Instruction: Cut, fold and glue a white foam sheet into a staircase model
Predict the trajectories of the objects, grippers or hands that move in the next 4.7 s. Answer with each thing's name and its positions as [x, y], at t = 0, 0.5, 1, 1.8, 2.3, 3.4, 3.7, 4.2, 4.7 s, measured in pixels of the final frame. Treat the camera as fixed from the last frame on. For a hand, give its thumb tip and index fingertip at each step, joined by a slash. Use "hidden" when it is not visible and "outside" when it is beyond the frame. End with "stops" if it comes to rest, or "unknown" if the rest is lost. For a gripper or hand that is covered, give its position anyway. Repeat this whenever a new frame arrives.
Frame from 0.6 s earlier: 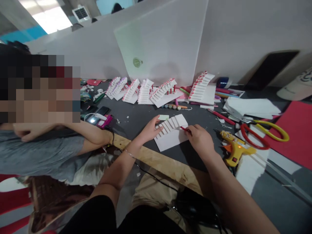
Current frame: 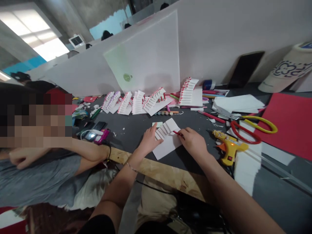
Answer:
short red stick: [177, 133] [177, 134] [170, 134] [172, 131] [172, 130] [173, 130] [175, 130] stops
right hand: [180, 135]/[179, 136] [181, 135]/[180, 137] [175, 136]/[173, 137] [174, 134]/[171, 133] [173, 133]/[171, 133] [175, 133]/[172, 132] stops

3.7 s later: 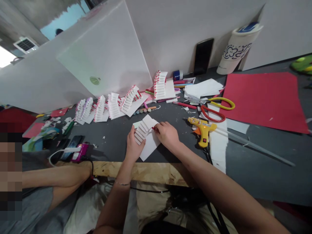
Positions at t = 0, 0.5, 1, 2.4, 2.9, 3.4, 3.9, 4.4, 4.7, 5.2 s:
white foam staircase on flat base: [147, 140] [147, 140] [147, 140] [149, 141] [149, 141] [152, 140] [152, 139] [155, 139] [156, 139] [159, 135]
short red stick: [154, 128] [155, 128] [155, 129] [155, 130] [155, 130] [155, 130] [155, 130] [155, 130] [155, 130] [169, 119]
left hand: [143, 140]/[133, 125] [143, 140]/[134, 125] [143, 140]/[133, 125] [135, 136]/[126, 127] [125, 137]/[127, 135] [145, 150]/[134, 134] [145, 145]/[135, 130] [149, 141]/[139, 126] [149, 141]/[138, 126] [152, 136]/[143, 122]
right hand: [156, 130]/[155, 130] [156, 130]/[155, 129] [156, 130]/[155, 130] [161, 131]/[159, 127] [161, 132]/[160, 129] [164, 128]/[163, 124] [169, 128]/[167, 123] [160, 129]/[153, 123] [162, 128]/[156, 120] [168, 121]/[168, 123]

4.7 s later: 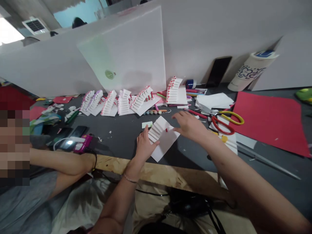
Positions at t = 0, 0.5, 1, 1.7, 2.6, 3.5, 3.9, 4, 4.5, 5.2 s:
white foam staircase on flat base: [162, 140] [166, 137] [173, 137] [177, 140] [176, 138] stops
short white foam stair section: [160, 124] [160, 124] [175, 121] [174, 124] [177, 121] [176, 121] [178, 121] [179, 121] [181, 120] [186, 115]
short red stick: [167, 130] [181, 122] hidden hidden hidden hidden hidden hidden hidden hidden
left hand: [157, 142]/[148, 125] [161, 137]/[153, 121] [169, 135]/[163, 117] [171, 137]/[166, 120] [169, 135]/[164, 118] [170, 136]/[164, 119] [169, 136]/[164, 118] [171, 136]/[164, 119] [171, 136]/[167, 123] [170, 136]/[166, 124]
right hand: [173, 130]/[169, 121] [179, 125]/[178, 126] [178, 129]/[170, 116] [176, 132]/[169, 122] [183, 128]/[173, 116] [177, 127]/[168, 115] [179, 127]/[171, 116] [179, 127]/[172, 116] [181, 126]/[175, 117] [187, 119]/[184, 108]

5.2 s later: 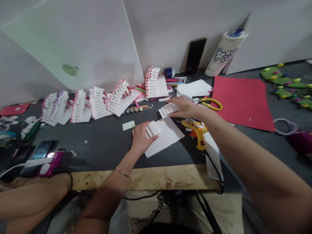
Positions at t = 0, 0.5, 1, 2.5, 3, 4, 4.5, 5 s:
yellow hot glue gun: [199, 133] [201, 132] [196, 127] hidden [174, 133] [176, 136] [176, 139] [182, 138]
left hand: [155, 136]/[150, 123] [156, 138]/[150, 124] [155, 137]/[148, 124] [161, 142]/[154, 126] [160, 141]/[155, 126] [159, 140]/[152, 125] stops
right hand: [169, 114]/[165, 102] [193, 133]/[206, 131] [195, 134]/[204, 136] unknown

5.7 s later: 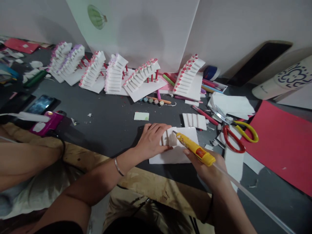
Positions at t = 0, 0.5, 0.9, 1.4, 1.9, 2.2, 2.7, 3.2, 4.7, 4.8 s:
white foam staircase on flat base: [172, 145] [172, 143] [171, 141] [173, 146] [172, 144] [172, 142] [173, 145] [170, 137] [168, 136] [168, 136]
yellow hot glue gun: [195, 149] [197, 154] [197, 157] [198, 151] [196, 157] [200, 156] [199, 157] hidden [197, 174] [197, 174]
left hand: [172, 148]/[171, 128] [172, 146]/[169, 126] [170, 143]/[168, 124] [172, 148]/[173, 129] [172, 147]/[170, 127] [172, 146]/[169, 125] [172, 148]/[171, 128] [168, 140]/[164, 121] [160, 136]/[160, 120] [159, 136]/[160, 120]
right hand: [185, 149]/[193, 161] [185, 155]/[196, 168] [187, 159]/[197, 173] [187, 151]/[194, 162] [185, 158]/[196, 170] [188, 158]/[198, 171] [188, 157]/[197, 168] unknown

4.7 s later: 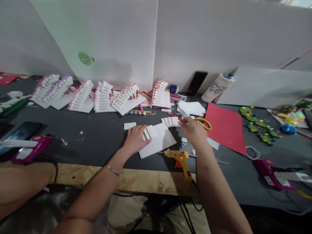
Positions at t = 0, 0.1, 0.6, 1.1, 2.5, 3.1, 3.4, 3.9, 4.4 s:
white foam staircase on flat base: [155, 139] [155, 139] [157, 141] [158, 142] [158, 143] [158, 143] [158, 143] [158, 143] [158, 132]
short white foam stair section: [171, 122] [171, 122] [176, 115] [163, 127] [164, 130] [163, 130] [164, 130] [163, 129] [155, 120]
left hand: [149, 140]/[147, 127] [148, 140]/[147, 127] [153, 142]/[148, 126] [155, 143]/[150, 127] [155, 142]/[152, 129] [155, 141]/[152, 128] [155, 141]/[152, 128] [155, 141]/[151, 128] [150, 134]/[144, 123]
right hand: [181, 124]/[183, 125] [172, 123]/[178, 121] [178, 116]/[182, 116] [167, 126]/[169, 126] [165, 129]/[167, 126] [165, 130]/[167, 126] [165, 130]/[167, 126] [166, 126]/[169, 122] [160, 151]/[160, 150]

